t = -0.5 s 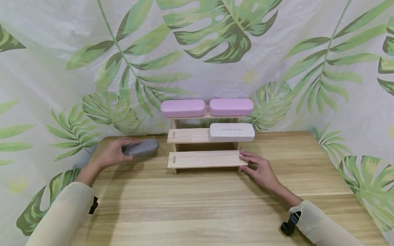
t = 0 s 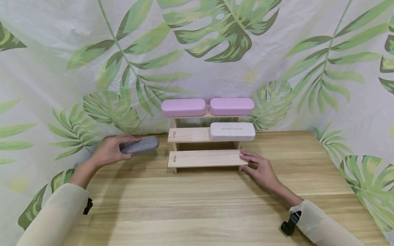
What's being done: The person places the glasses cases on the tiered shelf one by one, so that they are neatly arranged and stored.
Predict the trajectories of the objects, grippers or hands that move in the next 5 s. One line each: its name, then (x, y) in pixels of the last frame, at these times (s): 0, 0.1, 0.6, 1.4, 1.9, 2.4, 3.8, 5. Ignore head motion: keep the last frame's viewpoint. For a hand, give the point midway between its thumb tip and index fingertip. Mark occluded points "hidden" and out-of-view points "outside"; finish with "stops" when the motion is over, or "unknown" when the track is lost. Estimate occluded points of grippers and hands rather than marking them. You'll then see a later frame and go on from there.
gray glasses case: (140, 145) (139, 144) (140, 141) (150, 137) (159, 135) (167, 134) (183, 134) (186, 134)
left hand: (131, 147) (131, 146) (132, 144) (141, 139) (149, 137) (157, 135) (172, 134) (175, 134)

